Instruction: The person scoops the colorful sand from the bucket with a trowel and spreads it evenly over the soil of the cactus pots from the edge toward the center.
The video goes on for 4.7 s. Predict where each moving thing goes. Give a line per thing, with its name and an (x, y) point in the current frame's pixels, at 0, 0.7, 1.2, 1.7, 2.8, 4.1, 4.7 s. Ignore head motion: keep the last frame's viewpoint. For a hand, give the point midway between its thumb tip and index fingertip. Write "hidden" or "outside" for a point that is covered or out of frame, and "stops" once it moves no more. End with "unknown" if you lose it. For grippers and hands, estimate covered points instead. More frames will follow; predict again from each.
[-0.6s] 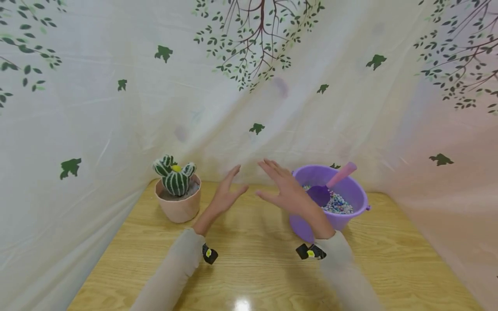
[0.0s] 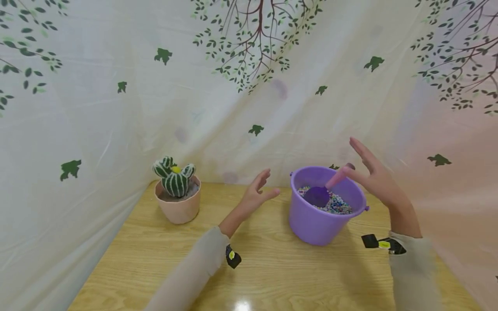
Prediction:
purple plastic bucket: (325, 206) (325, 206) (319, 204) (296, 195) (271, 192) stops
purple trowel with pink handle: (327, 187) (327, 187) (327, 187) (327, 187) (327, 187) (275, 173) (279, 173)
left hand: (275, 179) (294, 189) (290, 186) (268, 175) (243, 172) stops
right hand: (347, 154) (361, 190) (350, 189) (326, 181) (301, 180) (285, 159) (296, 157)

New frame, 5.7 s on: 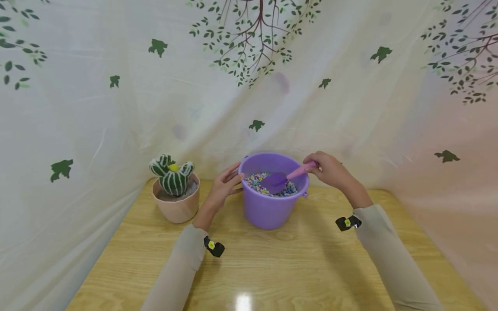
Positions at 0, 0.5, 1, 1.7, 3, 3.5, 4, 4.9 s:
purple trowel with pink handle: (288, 177) (288, 172) (288, 167) (291, 167) (293, 172) (290, 173) (288, 175) (286, 178)
right hand: (306, 167) (308, 161) (303, 155) (299, 163) (297, 170) stops

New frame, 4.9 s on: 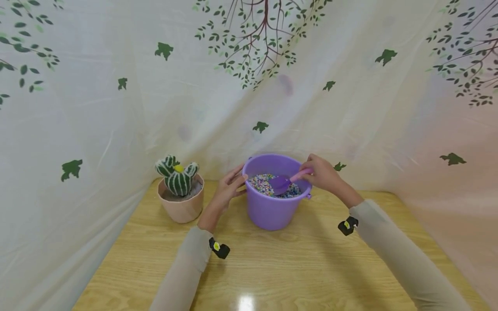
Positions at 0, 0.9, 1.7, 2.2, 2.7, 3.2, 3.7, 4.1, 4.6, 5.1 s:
purple trowel with pink handle: (291, 180) (291, 177) (296, 176) (295, 174) (293, 170) (266, 169) (236, 172) (224, 177) (218, 177) (217, 180)
left hand: (246, 171) (246, 170) (246, 170) (246, 170) (231, 158) (182, 137) (152, 163) (164, 180) (165, 185) (168, 184)
right hand: (300, 174) (304, 172) (308, 171) (308, 169) (306, 165) (280, 162) (250, 165) (238, 169) (231, 169) (229, 172)

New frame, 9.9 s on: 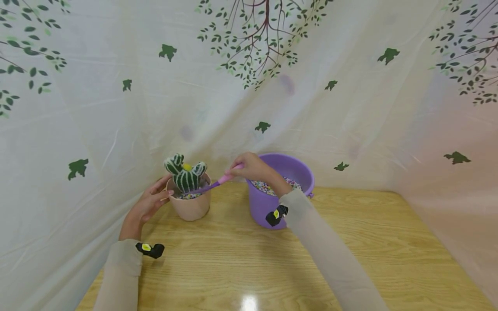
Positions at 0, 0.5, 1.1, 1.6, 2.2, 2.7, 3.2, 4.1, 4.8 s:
purple trowel with pink handle: (218, 183) (224, 180) (260, 166) (292, 167) (294, 175) (292, 174) (299, 160) (288, 168) (288, 172)
left hand: (175, 183) (175, 183) (174, 183) (150, 171) (210, 160) (246, 170) stops
right hand: (229, 174) (234, 172) (276, 162) (304, 164) (305, 166) (305, 159) (306, 147) (297, 157) (297, 160)

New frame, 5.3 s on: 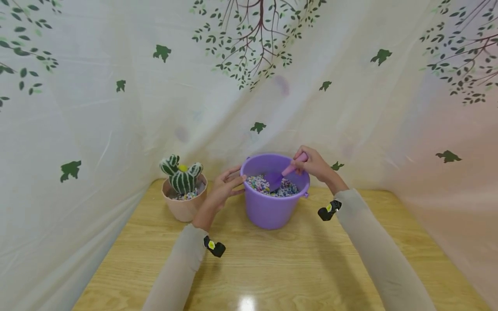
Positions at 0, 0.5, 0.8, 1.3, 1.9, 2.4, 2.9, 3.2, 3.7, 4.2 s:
purple trowel with pink handle: (283, 174) (282, 175) (283, 175) (282, 174) (285, 170) (291, 167) (293, 167) (294, 166) (291, 162) (276, 159)
left hand: (245, 171) (245, 171) (245, 171) (245, 172) (244, 172) (245, 172) (245, 172) (245, 172) (244, 172) (229, 169)
right hand: (294, 162) (292, 163) (293, 164) (293, 163) (299, 159) (307, 159) (310, 158) (311, 158) (308, 153) (293, 150)

